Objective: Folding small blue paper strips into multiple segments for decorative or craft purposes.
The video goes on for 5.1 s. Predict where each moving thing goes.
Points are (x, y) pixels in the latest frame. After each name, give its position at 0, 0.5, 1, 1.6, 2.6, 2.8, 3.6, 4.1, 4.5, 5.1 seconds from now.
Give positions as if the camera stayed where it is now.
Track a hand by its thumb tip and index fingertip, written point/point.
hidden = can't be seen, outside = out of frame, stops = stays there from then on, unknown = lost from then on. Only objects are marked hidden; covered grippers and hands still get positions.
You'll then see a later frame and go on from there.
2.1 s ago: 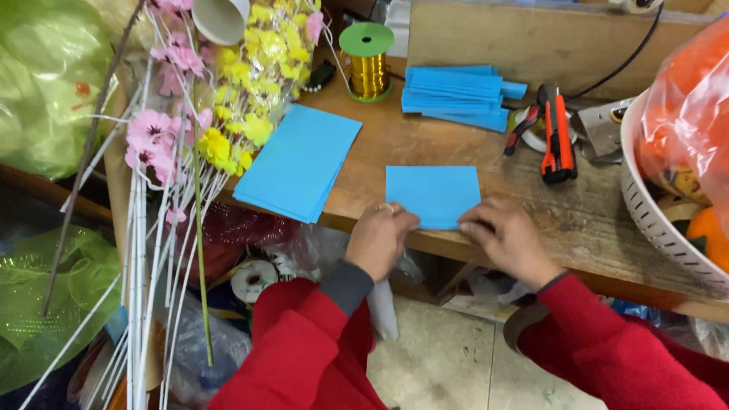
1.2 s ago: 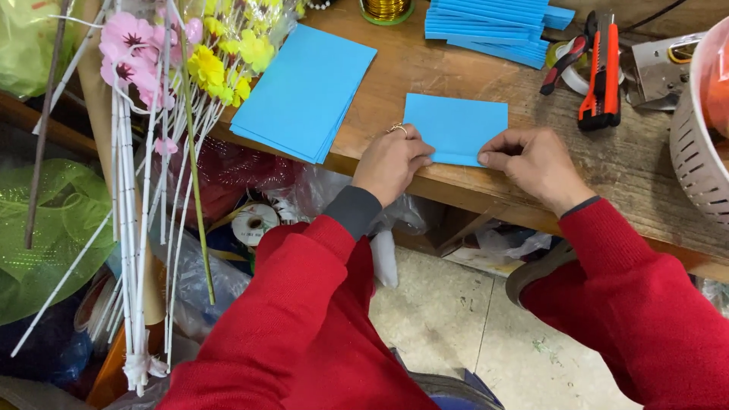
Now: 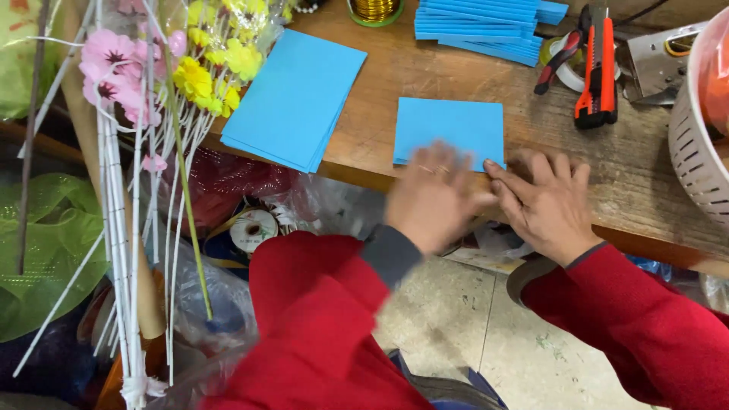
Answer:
blue paper sheet: (449, 134) (450, 137) (430, 165) (447, 133) (450, 151) (450, 149) stops
left hand: (478, 198)/(463, 163) (421, 194)/(406, 152) (412, 192)/(380, 190) (464, 161)/(473, 145) (433, 177)/(439, 174) (435, 173)/(438, 169) (436, 174)/(440, 174) (438, 178)/(441, 176) (515, 229)/(486, 170) (427, 204)/(378, 162)
right hand: (495, 194)/(488, 168) (503, 186)/(494, 169) (504, 206)/(489, 198) (492, 174)/(487, 141) (480, 182)/(477, 176) (480, 176)/(478, 169) (477, 190)/(466, 175) (497, 201)/(490, 186) (506, 200)/(499, 184) (507, 200)/(496, 184)

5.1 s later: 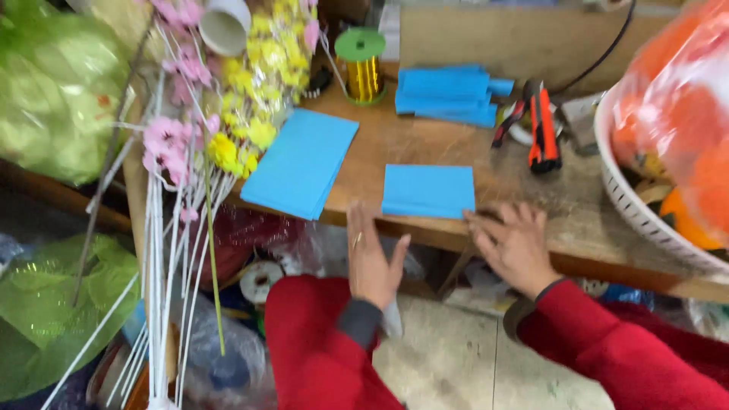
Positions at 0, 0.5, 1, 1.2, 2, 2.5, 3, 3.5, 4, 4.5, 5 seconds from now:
blue paper sheet: (428, 191) (398, 180) (430, 196) (428, 199) (428, 198) (427, 197) (428, 197) (429, 197) (421, 205) (415, 175) (428, 203)
left hand: (407, 237)/(365, 205) (401, 211)/(394, 195) (407, 225)/(415, 210) (407, 229)/(416, 215) (412, 210)/(414, 214) (409, 219)/(413, 216) (411, 218)/(414, 216) (427, 243)/(420, 210) (405, 235)/(388, 237) (416, 199)/(420, 183) (403, 229)/(414, 217)
right hand: (474, 231)/(465, 219) (467, 230)/(460, 199) (467, 220)/(460, 206) (460, 224)/(450, 217) (452, 216)/(452, 210) (439, 232)/(428, 215) (472, 228)/(466, 217) (473, 230)/(467, 214) (460, 242)/(455, 231) (461, 207)/(453, 182) (465, 224)/(455, 217)

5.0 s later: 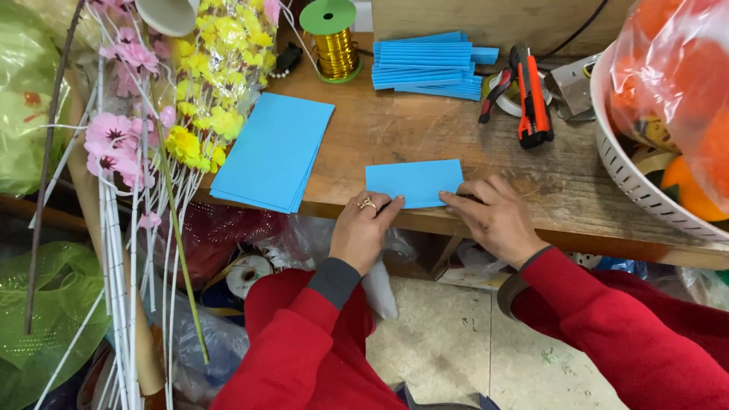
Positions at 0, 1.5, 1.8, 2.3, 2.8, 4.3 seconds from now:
left hand: (390, 214)/(401, 201) (398, 205)/(400, 200) (397, 206)/(401, 200) (461, 234)/(438, 192) (391, 223)/(354, 205) (397, 202)/(408, 199)
right hand: (454, 204)/(444, 197) (416, 219)/(408, 201) (435, 219)/(426, 201) (462, 212)/(451, 192) (461, 212)/(451, 195) (449, 202)/(445, 197)

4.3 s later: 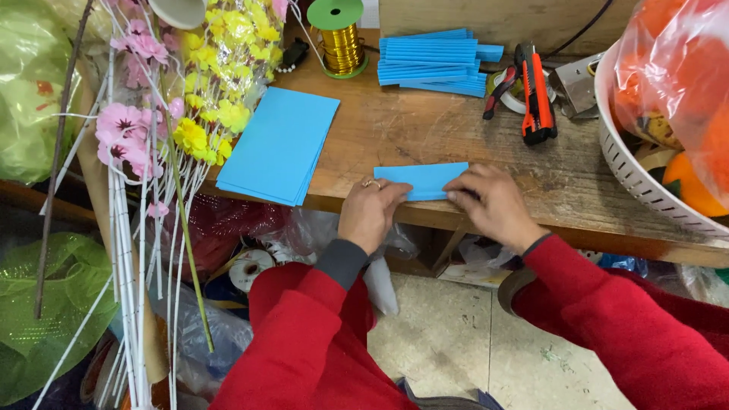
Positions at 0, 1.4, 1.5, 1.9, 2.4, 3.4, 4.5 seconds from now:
blue paper sheet: (423, 182) (427, 179) (424, 180) (425, 178) (386, 190) (424, 187) (426, 180)
left hand: (400, 194)/(411, 191) (428, 205)/(425, 190) (469, 217)/(450, 184) (393, 214)/(378, 178) (390, 199)/(377, 194) (402, 204)/(411, 196) (411, 186)/(411, 183)
right hand: (451, 195)/(448, 190) (473, 202)/(466, 189) (475, 208)/(467, 189) (473, 201)/(465, 185) (453, 220)/(446, 201) (456, 202)/(447, 197) (455, 194)/(439, 183)

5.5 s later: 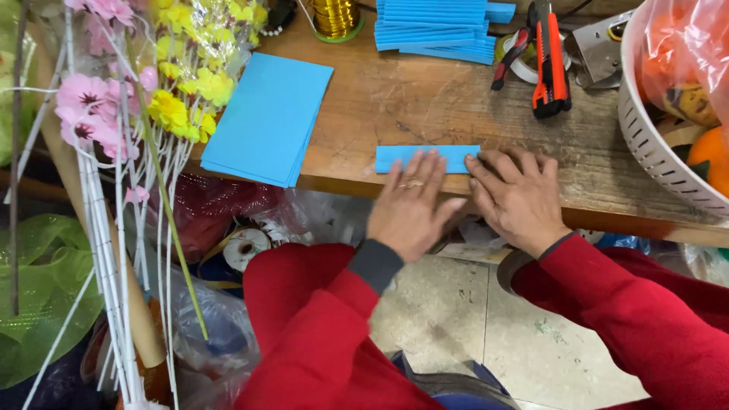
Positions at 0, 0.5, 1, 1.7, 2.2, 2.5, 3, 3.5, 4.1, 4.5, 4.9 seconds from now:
blue paper sheet: (428, 159) (428, 161) (386, 169) (435, 194) (438, 160) (441, 150) (435, 167) (431, 163) stops
left hand: (459, 204)/(440, 162) (389, 201)/(355, 186) (394, 176)/(386, 161) (427, 190)/(437, 171) (418, 173)/(422, 157) (417, 169)/(422, 154) (412, 184)/(419, 178) (412, 169)/(417, 166) (410, 167)/(408, 171) (412, 170)/(404, 174) (468, 189)/(450, 164)
right hand: (475, 184)/(465, 161) (476, 186)/(464, 167) (466, 193)/(458, 159) (454, 212)/(447, 182) (484, 170)/(478, 159) (466, 170)/(458, 162) (455, 178)/(453, 173) (453, 167)/(452, 161) (457, 171)/(440, 165) (446, 187)/(438, 171) (481, 185)/(476, 165)

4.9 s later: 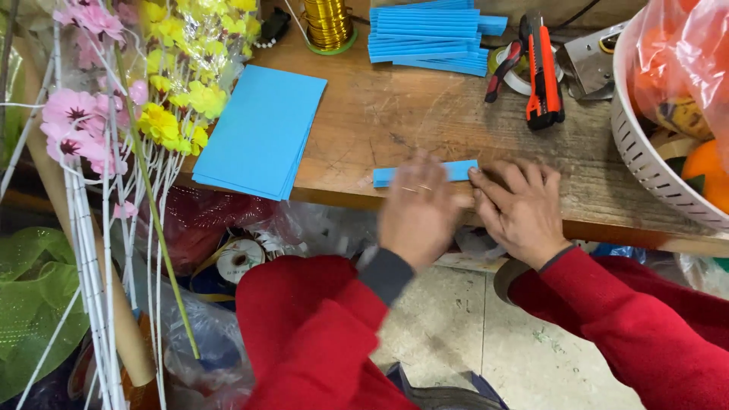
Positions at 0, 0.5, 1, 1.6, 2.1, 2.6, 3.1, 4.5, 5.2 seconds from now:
blue paper sheet: (425, 173) (429, 173) (399, 189) (408, 173) (382, 166) (433, 166) (429, 172) (423, 175) (430, 176)
left hand: (464, 199)/(446, 173) (397, 195)/(376, 163) (394, 189)/(384, 202) (394, 179)/(379, 184) (398, 186)/(388, 183) (407, 179)/(413, 161) (405, 187)/(417, 174) (404, 178)/(409, 175) (402, 180)/(408, 177)
right hand: (477, 194)/(472, 174) (479, 189)/(471, 173) (456, 221)/(443, 210) (445, 209)/(443, 181) (415, 237)/(410, 209) (458, 176)/(450, 166) (459, 178)/(447, 175) (446, 179)/(437, 169) (476, 184)/(468, 167)

